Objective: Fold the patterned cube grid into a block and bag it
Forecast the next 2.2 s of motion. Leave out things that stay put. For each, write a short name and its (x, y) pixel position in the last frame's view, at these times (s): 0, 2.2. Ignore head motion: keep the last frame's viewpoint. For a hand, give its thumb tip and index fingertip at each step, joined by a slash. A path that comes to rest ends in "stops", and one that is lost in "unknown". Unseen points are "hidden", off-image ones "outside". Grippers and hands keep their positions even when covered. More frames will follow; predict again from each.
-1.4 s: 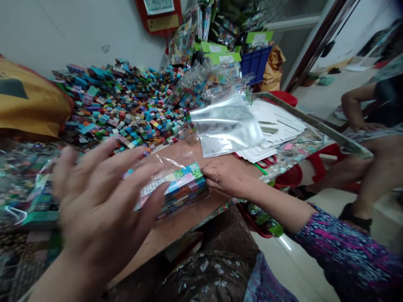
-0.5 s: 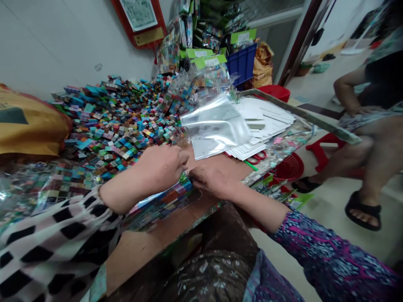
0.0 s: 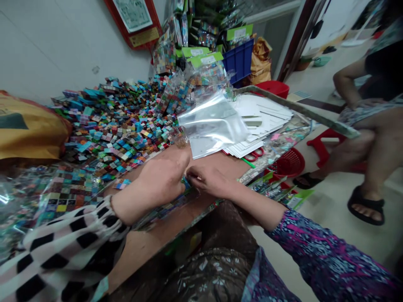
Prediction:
multicolored patterned cube block: (157, 206) (152, 199)
clear plastic bag: (157, 208) (151, 192)
left hand: (179, 181)/(185, 167) (98, 232)/(125, 212)
right hand: (189, 179)/(187, 179) (187, 197)/(192, 168)

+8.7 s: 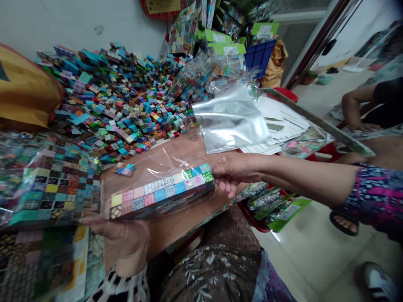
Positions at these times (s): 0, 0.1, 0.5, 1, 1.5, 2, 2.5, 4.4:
multicolored patterned cube block: (162, 192) (163, 192) (162, 193) (163, 193) (165, 193) (164, 192) (164, 192) (146, 199)
clear plastic bag: (160, 182) (160, 182) (160, 182) (160, 182) (163, 181) (163, 181) (161, 186) (142, 194)
right hand: (203, 179)/(215, 184) (202, 179)/(215, 183) (203, 180)/(216, 185) (207, 159)/(203, 147) (207, 156)/(208, 157) (196, 152)/(197, 156) (198, 153)/(200, 159) (183, 209)/(180, 168)

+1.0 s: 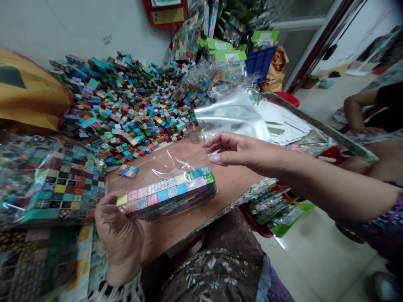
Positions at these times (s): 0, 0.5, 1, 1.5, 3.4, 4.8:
multicolored patterned cube block: (166, 194) (168, 194) (167, 193) (167, 193) (150, 200) (149, 200)
clear plastic bag: (164, 183) (166, 182) (166, 182) (165, 187) (146, 195) (145, 195)
left hand: (108, 208)/(122, 196) (115, 209)/(122, 197) (147, 205)/(118, 196) (148, 202)/(124, 195) unknown
right hand: (208, 161)/(205, 150) (208, 159)/(210, 160) (198, 154)/(199, 158) (200, 155)/(202, 161) (185, 210)/(182, 170) (185, 207)/(180, 174)

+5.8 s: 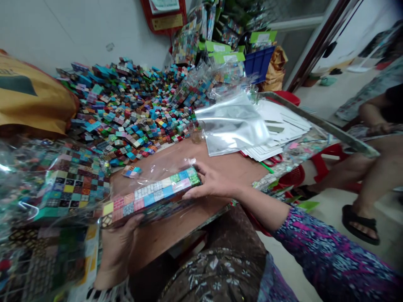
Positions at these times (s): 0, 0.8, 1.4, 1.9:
left hand: (145, 210)/(126, 196) (143, 209)/(128, 200) (100, 230)/(119, 194) (120, 219)/(120, 193)
right hand: (185, 199)/(180, 170) (183, 195)/(186, 177) (185, 196)/(184, 160) (192, 191)/(192, 166)

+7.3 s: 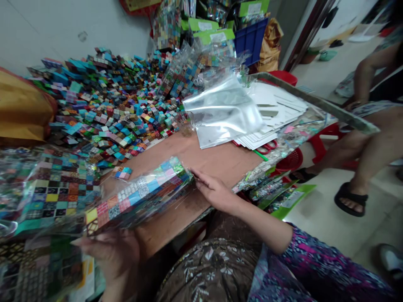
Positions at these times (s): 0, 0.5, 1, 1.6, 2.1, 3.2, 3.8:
multicolored patterned cube block: (139, 197) (137, 199) (141, 195) (147, 193) (142, 195) (141, 195) (138, 195)
right hand: (196, 184)/(186, 168) (194, 192)/(183, 170) (193, 186)/(181, 171) (187, 189)/(175, 171) (185, 186)/(173, 169) (184, 195)/(174, 166) (183, 186)/(173, 169)

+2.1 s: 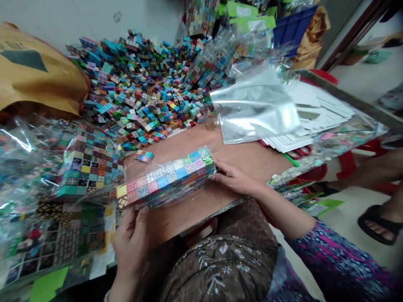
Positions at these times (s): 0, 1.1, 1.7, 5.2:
left hand: (145, 208)/(146, 204) (142, 209)/(140, 203) (146, 204)/(137, 202) (148, 202)/(143, 193)

